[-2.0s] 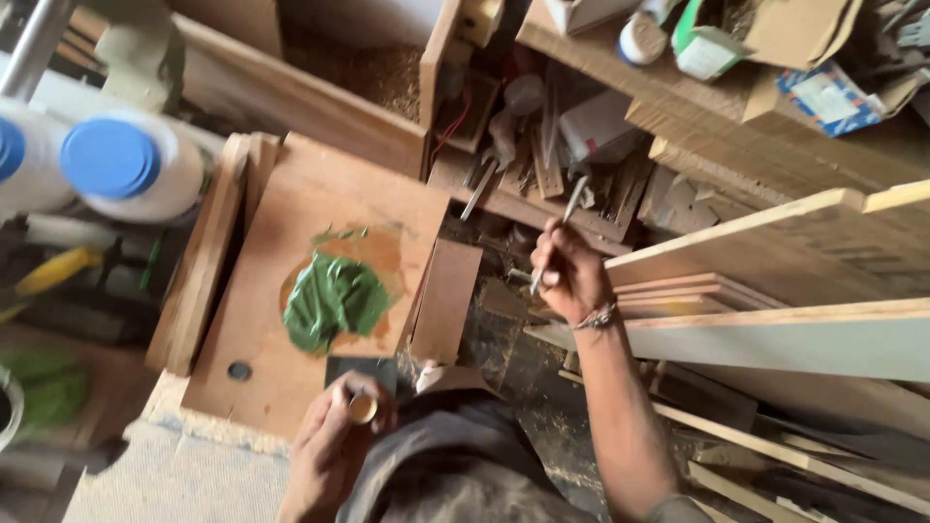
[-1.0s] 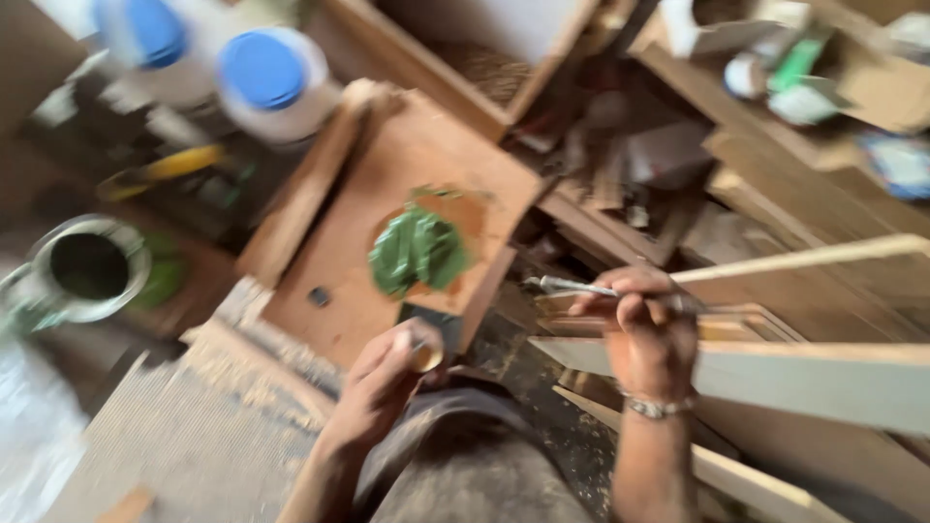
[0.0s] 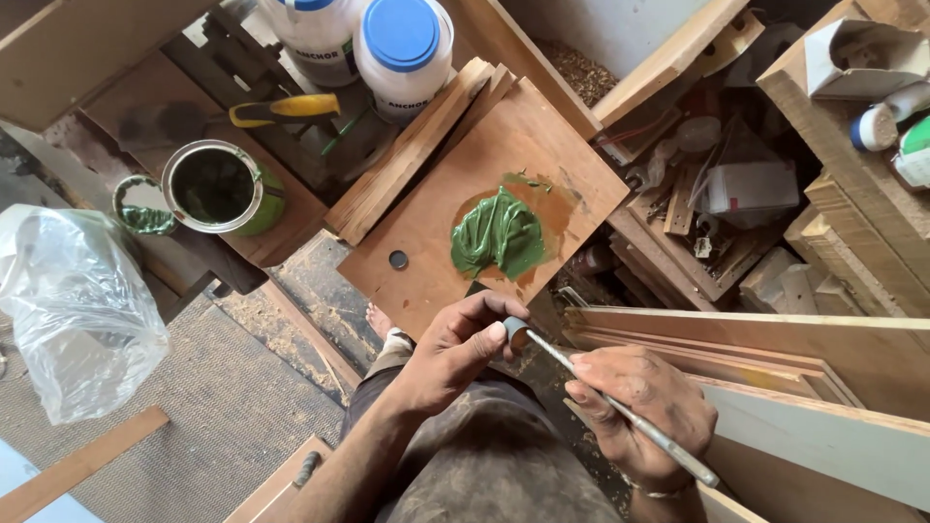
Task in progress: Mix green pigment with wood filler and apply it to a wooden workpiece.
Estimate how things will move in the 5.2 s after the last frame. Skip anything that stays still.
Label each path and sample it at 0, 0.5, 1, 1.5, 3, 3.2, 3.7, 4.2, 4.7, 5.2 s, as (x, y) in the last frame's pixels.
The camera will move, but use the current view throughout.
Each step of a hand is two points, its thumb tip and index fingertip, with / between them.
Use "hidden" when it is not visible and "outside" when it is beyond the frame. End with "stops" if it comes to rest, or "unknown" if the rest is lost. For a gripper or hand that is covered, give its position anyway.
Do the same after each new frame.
small grey hardener container: (514, 333) (526, 328) (528, 322) (519, 303) (465, 270) (465, 272) (470, 277) stops
thin metal rod tool: (618, 405) (617, 395) (629, 357) (594, 328) (605, 235) (604, 239) (608, 242) (596, 241) (594, 252) (609, 238)
left hand: (504, 332)/(523, 318) (512, 327)/(529, 310) (515, 318)/(533, 305) (506, 303)/(521, 288) (445, 270)/(462, 255) (445, 271)/(462, 256) (447, 275)/(468, 261) stops
right hand: (568, 383)/(583, 369) (572, 362)/(579, 359) (596, 341)/(587, 345) (590, 315)/(576, 318) (615, 231)/(617, 237) (609, 237)/(615, 242) (614, 243)/(618, 246) (604, 242)/(609, 245) (602, 253)/(610, 260) (613, 236)/(623, 242)

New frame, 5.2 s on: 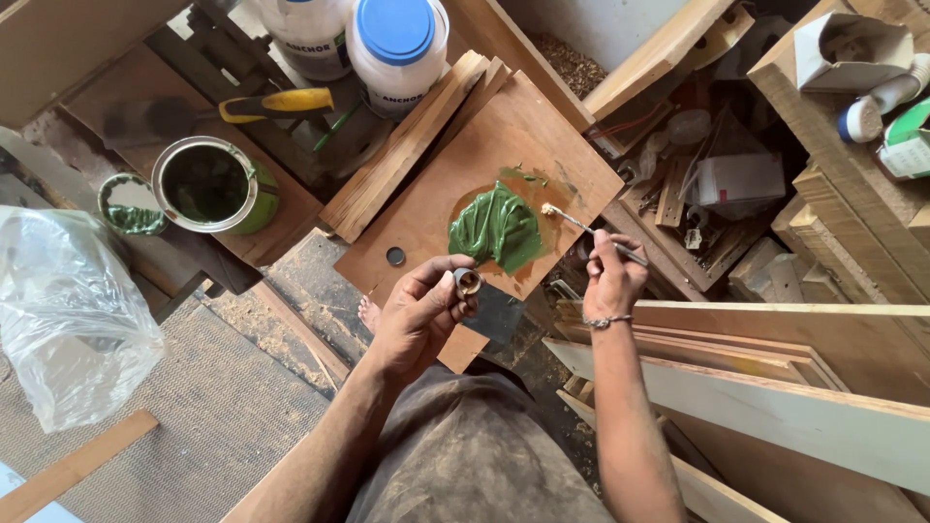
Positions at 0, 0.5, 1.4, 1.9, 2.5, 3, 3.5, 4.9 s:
small grey hardener container: (466, 280) (468, 278) (500, 278) (495, 278) (494, 278) (504, 288) (505, 284) (614, 280)
thin metal rod tool: (599, 237) (611, 226) (578, 287) (587, 299) (582, 298) (599, 292) (593, 310) hidden
left hand: (446, 279)/(467, 264) (447, 278)/(468, 263) (483, 278)/(501, 263) (478, 274)/(496, 264) (477, 275)/(497, 267) (486, 283)/(505, 272) (487, 277)/(511, 274) (604, 272)/(614, 267)
right hand: (602, 235)/(612, 241) (610, 224)/(624, 225) (595, 288)/(602, 286) (596, 308)/(617, 298) (603, 307)/(616, 302) (624, 292)/(630, 299) (611, 325)/(628, 313) (676, 239)/(677, 239)

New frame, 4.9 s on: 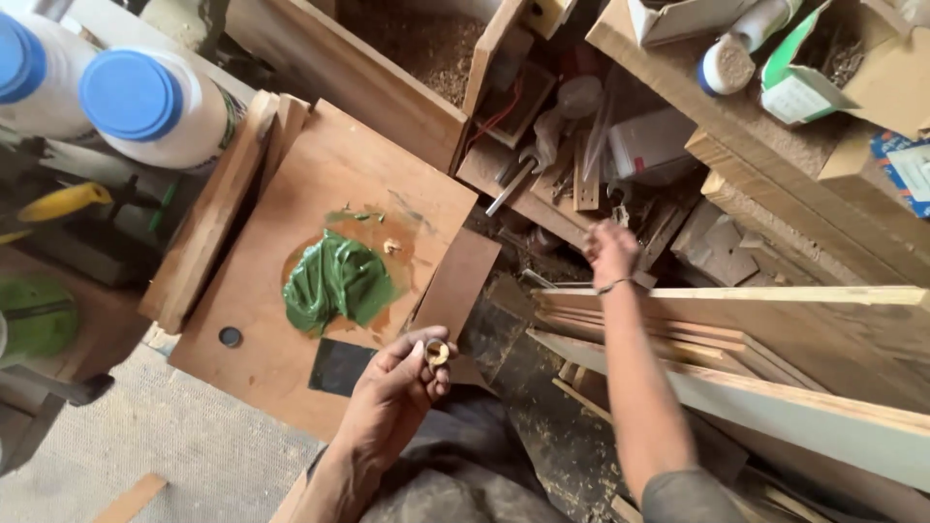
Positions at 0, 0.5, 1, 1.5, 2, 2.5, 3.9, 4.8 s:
small grey hardener container: (436, 352) (481, 320) (495, 329) (156, 426) (117, 415) (92, 431) (44, 433) (42, 439)
small dark round cap: (230, 337) (230, 337) (230, 337) (230, 337) (189, 365) (127, 408) (110, 398) (108, 407)
left hand: (417, 349)/(439, 332) (465, 314)/(469, 305) (475, 322)/(482, 313) (136, 442)/(147, 400) (92, 430)/(109, 398) (98, 419)/(132, 394) (49, 447)/(51, 418) (86, 431)/(11, 429)
right hand: (599, 225)/(600, 224) (482, 352)/(496, 299) (486, 339)/(496, 316) (237, 376)/(205, 367) (108, 383)/(103, 361) (67, 458)/(57, 433) (77, 463)/(42, 426) (58, 474)/(25, 436)

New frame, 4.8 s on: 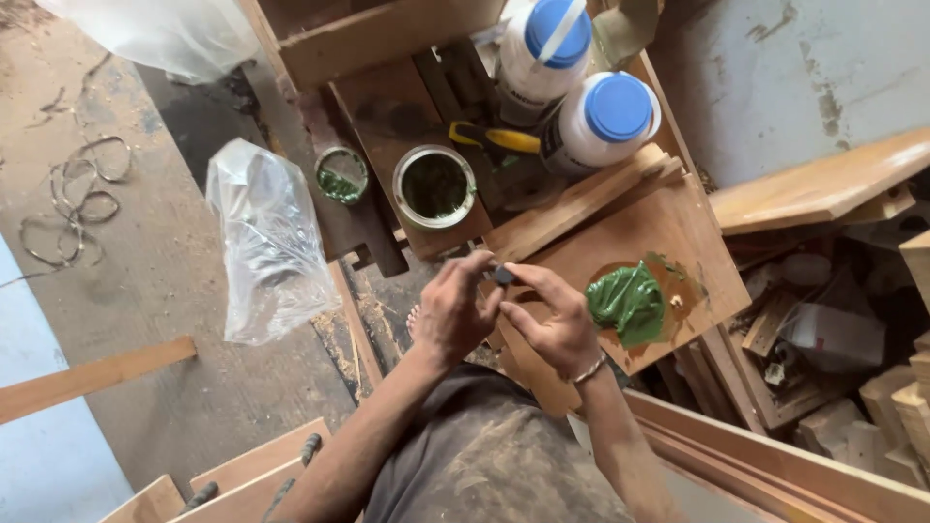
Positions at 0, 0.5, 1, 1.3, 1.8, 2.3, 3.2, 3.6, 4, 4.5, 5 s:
round metal tin lid: (340, 176) (340, 176) (356, 154) (369, 135) (442, 169) (478, 175) (493, 189) stops
flat rectangular metal scraper: (601, 367) (601, 367) (601, 367) (601, 367) hidden hidden (623, 371) (682, 388) (678, 369) (733, 301) (712, 306)
left hand: (498, 285)/(481, 252) (351, 193)/(352, 159) (358, 171)/(336, 102) (390, 156)/(356, 110) (462, 200)/(424, 150) (505, 216)/(469, 111) (609, 325)/(599, 284) (598, 314)/(592, 310) (585, 302)/(578, 302) (541, 302)/(518, 264) (544, 294)/(519, 289)
right hand: (503, 306)/(511, 267) (484, 221)/(504, 182) (499, 226)/(528, 187) (541, 257)/(565, 229) (561, 288)/(579, 262) (601, 312)/(617, 287) (642, 388)/(668, 372) (698, 407)/(708, 406) (701, 427)/(701, 384) (744, 309)/(746, 304) (720, 311)/(712, 311)

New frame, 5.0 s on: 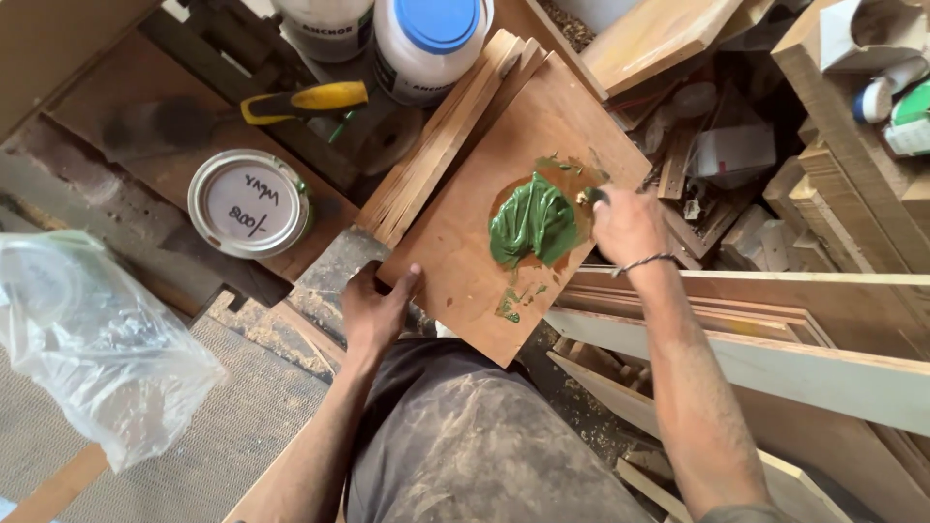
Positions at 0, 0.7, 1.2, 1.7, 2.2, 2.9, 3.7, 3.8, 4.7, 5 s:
flat rectangular metal scraper: (593, 199) (547, 261) (547, 258) (554, 229) (563, 252) (557, 236) (567, 207) (562, 198) (555, 280) (525, 240)
left hand: (415, 267)/(393, 268) (423, 265)/(410, 264) (421, 264)/(408, 264) (420, 265)/(409, 267) (419, 264)/(408, 260) (427, 256)/(411, 273) (425, 262)/(410, 280) (425, 259)/(412, 279) (429, 262)/(414, 264) (429, 255)/(408, 250)
right hand: (601, 202)/(597, 203) (559, 259)/(544, 244) (561, 254)/(541, 246) (573, 232)/(544, 229) (581, 248)/(554, 245) (563, 241)/(551, 233) (577, 208)/(558, 206) (574, 199)/(555, 191) (573, 257)/(547, 251) (543, 231)/(517, 231)

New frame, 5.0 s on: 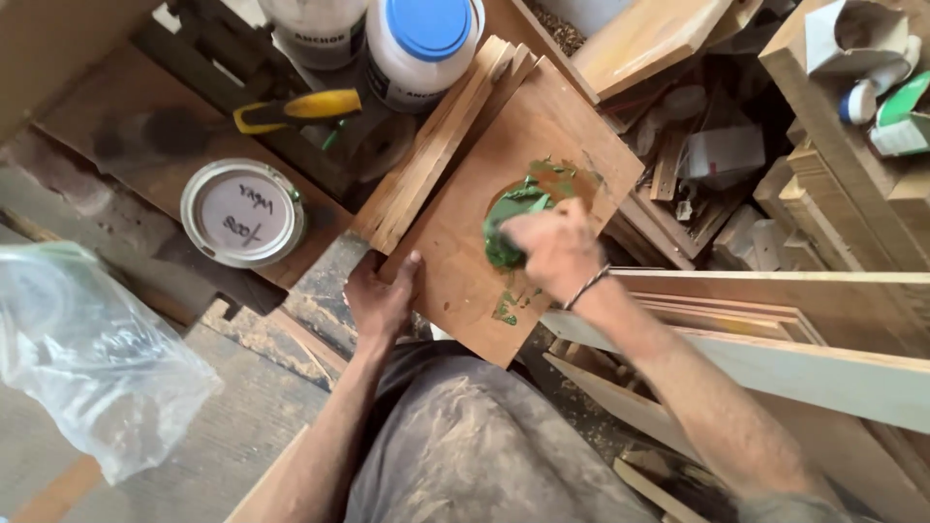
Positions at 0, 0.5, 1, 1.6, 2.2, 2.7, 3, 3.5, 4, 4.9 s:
flat rectangular metal scraper: (511, 237) (544, 263) (545, 218) (561, 206) (536, 247) (530, 198) (537, 224) (563, 172) (543, 257) (519, 252)
lump of green filler putty: (514, 222) (522, 230) (517, 228) (522, 226) (518, 229) (511, 228) (517, 247) (532, 231) (517, 233) (516, 224)
right hand: (529, 228)/(504, 228) (563, 244)/(538, 237) (557, 226)/(531, 225) (567, 204)/(550, 204) (553, 229)/(538, 221) (540, 195)/(521, 195) (559, 240)/(529, 236) (586, 181)/(554, 171) (527, 252)/(522, 248) (541, 244)/(511, 243)

